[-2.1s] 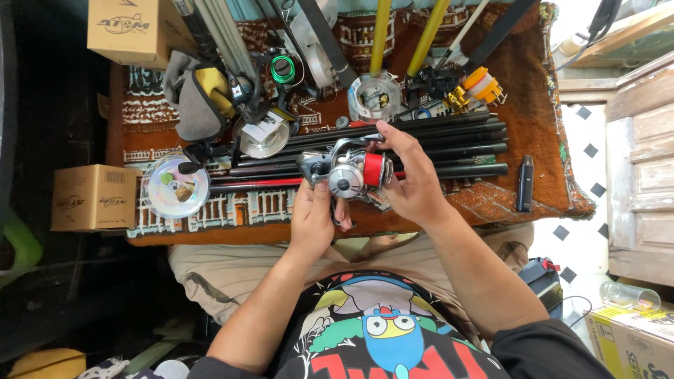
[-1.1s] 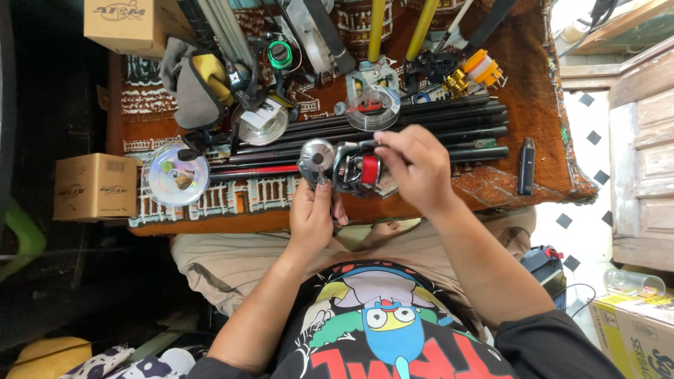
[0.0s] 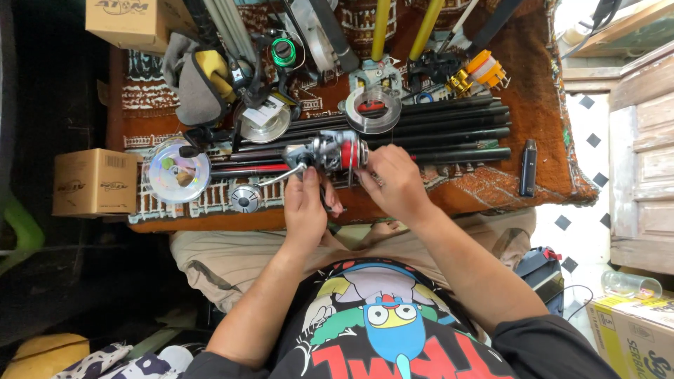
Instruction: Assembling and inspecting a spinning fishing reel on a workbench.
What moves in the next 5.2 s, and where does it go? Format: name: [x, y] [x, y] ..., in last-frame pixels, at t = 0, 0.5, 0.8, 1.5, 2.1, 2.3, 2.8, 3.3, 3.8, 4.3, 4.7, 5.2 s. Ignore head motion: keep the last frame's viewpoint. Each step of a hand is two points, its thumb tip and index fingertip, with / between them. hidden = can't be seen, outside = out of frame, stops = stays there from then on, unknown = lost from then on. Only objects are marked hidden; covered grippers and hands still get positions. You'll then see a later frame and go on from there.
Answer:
silver spinning reel with red spool: [327, 155] [342, 164] [331, 154] [341, 168] [332, 162] [330, 160] [330, 158] [337, 167] stops
left hand: [304, 168]/[320, 185] [324, 172]/[336, 192] [309, 167]/[323, 182] [320, 180]/[330, 191] [306, 175]/[322, 182] [303, 173]/[318, 182] [309, 167]/[323, 182] [318, 170]/[329, 195] [329, 174]/[329, 190] [332, 176]/[331, 193] [330, 179]/[328, 192] [357, 203]/[327, 183]
right hand: [355, 167]/[360, 162] [383, 140]/[378, 136] [364, 167]/[367, 161] [385, 147]/[376, 134] [367, 177]/[364, 174] [359, 189]/[357, 178] [370, 175]/[368, 170] [373, 154]/[374, 158] [359, 185]/[383, 142] [360, 166]/[360, 149] [366, 159]/[364, 150] [368, 160]/[365, 157]

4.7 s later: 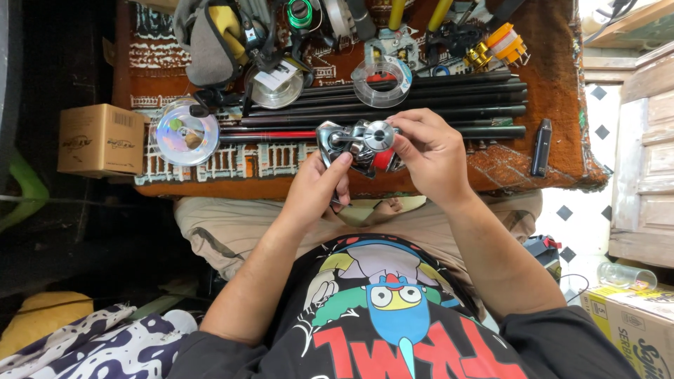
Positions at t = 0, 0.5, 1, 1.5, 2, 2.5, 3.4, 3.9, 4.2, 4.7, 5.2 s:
silver spinning reel with red spool: [359, 146] [355, 144] [337, 155] [341, 155] [342, 152] stops
left hand: [345, 154]/[341, 169] [372, 181]/[341, 159] [360, 169]/[339, 157] [366, 171]/[352, 154] [363, 171]/[350, 152] [345, 163]/[344, 153] [344, 160]/[350, 156] [354, 166]/[351, 151] [355, 165]/[353, 147] [356, 167]/[354, 149] [359, 176]/[347, 146]
right hand: [387, 135]/[384, 125] [388, 136]/[385, 133] [374, 164]/[371, 156] [365, 173]/[364, 163] [369, 170]/[371, 168] [378, 171]/[382, 139] [368, 163]/[370, 164] [367, 158]/[364, 153] [367, 159]/[366, 162] [369, 164]/[372, 166] [377, 163]/[379, 167]

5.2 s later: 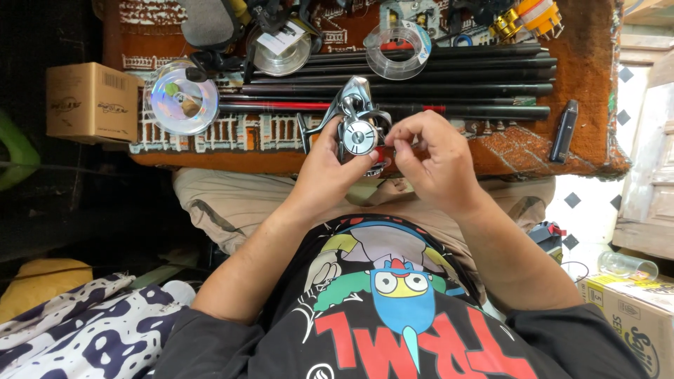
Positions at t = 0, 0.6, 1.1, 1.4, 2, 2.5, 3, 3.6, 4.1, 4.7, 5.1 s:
silver spinning reel with red spool: [358, 124] [355, 124] [361, 123] [364, 124] [366, 129] [361, 132] [364, 135] [368, 138] [368, 138] [368, 130] [368, 131]
left hand: [375, 155]/[363, 122] [370, 152]/[356, 121] [383, 156]/[368, 124] [381, 154]/[369, 124] [380, 157]/[370, 125] [376, 157]/[366, 129] [384, 150]/[382, 140] [383, 155]/[376, 147] [382, 158]/[373, 136] [369, 167]/[365, 125] [379, 163]/[364, 125]
right hand: [395, 141]/[397, 146] [393, 140]/[400, 143] [398, 137]/[394, 143] [398, 136]/[396, 139] [385, 127]/[386, 134] [382, 129]/[387, 136] [392, 147]/[395, 153] [392, 166]/[387, 161] [390, 174]/[383, 169] [380, 159]/[389, 163] [386, 139]/[386, 139]

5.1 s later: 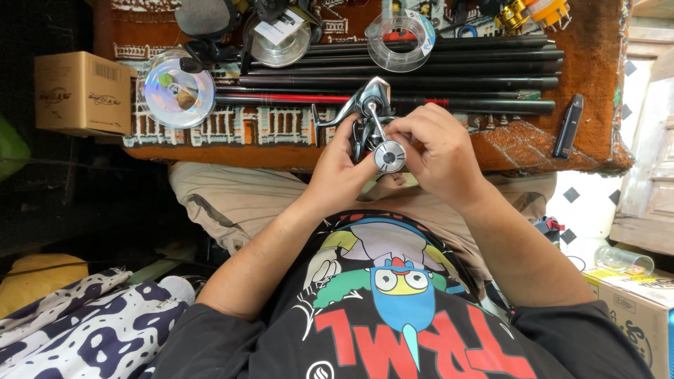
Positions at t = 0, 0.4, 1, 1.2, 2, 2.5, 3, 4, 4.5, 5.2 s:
silver spinning reel with red spool: [371, 123] [370, 123] [371, 123] [370, 122] [372, 117] [373, 122] [375, 120] [375, 112] stops
left hand: [380, 156]/[365, 116] [384, 156]/[369, 115] [377, 152]/[366, 119] [377, 149]/[365, 118] [370, 152]/[364, 110] [381, 155]/[364, 114] [380, 155]/[367, 112] [387, 152]/[358, 106] [382, 148]/[354, 106] [380, 147]/[351, 104]
right hand: [390, 131]/[389, 132] [387, 132]/[389, 134] [396, 134]/[396, 136] [398, 138]/[395, 144] [382, 150]/[396, 150] [401, 154]/[399, 154] [384, 152]/[396, 147] [393, 137]/[395, 136] [399, 134]/[403, 135] [397, 132]/[401, 133]

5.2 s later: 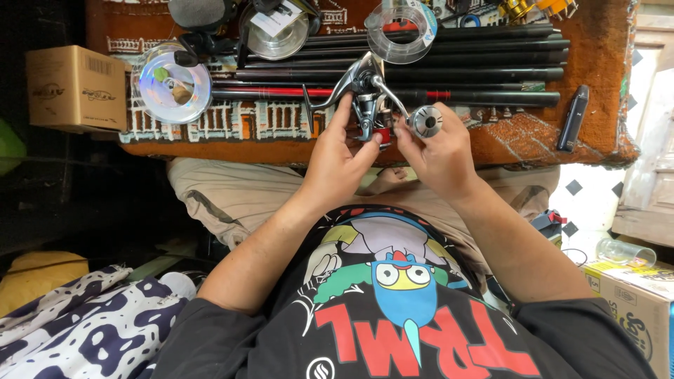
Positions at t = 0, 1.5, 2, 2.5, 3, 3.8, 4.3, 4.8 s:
right hand: [394, 124]/[399, 125] [393, 113]/[399, 116] [393, 128]/[406, 119] [393, 118]/[399, 118] [385, 124]/[389, 121] [396, 114]/[396, 115] [399, 133]/[392, 125] [370, 176]/[378, 112]

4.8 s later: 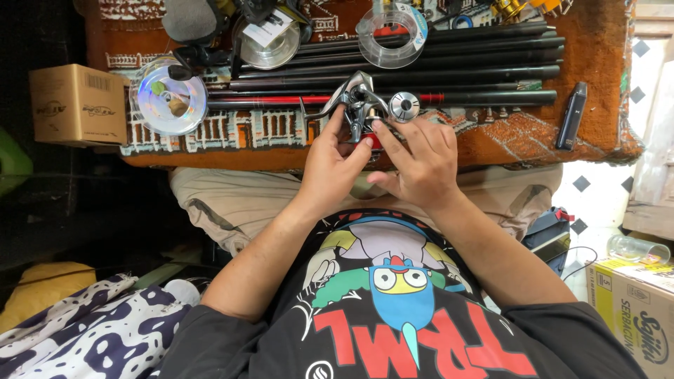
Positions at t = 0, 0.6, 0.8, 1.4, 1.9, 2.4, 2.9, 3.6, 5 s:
silver spinning reel with red spool: [362, 111] [368, 119] [370, 124] [386, 168] [391, 173] [379, 140] [409, 103] [441, 76] [453, 76]
left hand: [368, 145]/[344, 109] [369, 138]/[357, 106] [373, 146]/[360, 109] [377, 203]/[391, 165] [376, 195]/[399, 129] [360, 148]/[381, 107] [350, 142]/[340, 120] [351, 106]/[339, 87] [377, 142]/[374, 115]
right hand: [363, 180]/[369, 118] [385, 167]/[395, 112] [390, 170]/[405, 106] [460, 121]/[385, 123] [427, 133]/[416, 142] [408, 189]/[413, 202] [429, 136]/[452, 166] [444, 145]/[458, 181] [432, 122]/[450, 160]

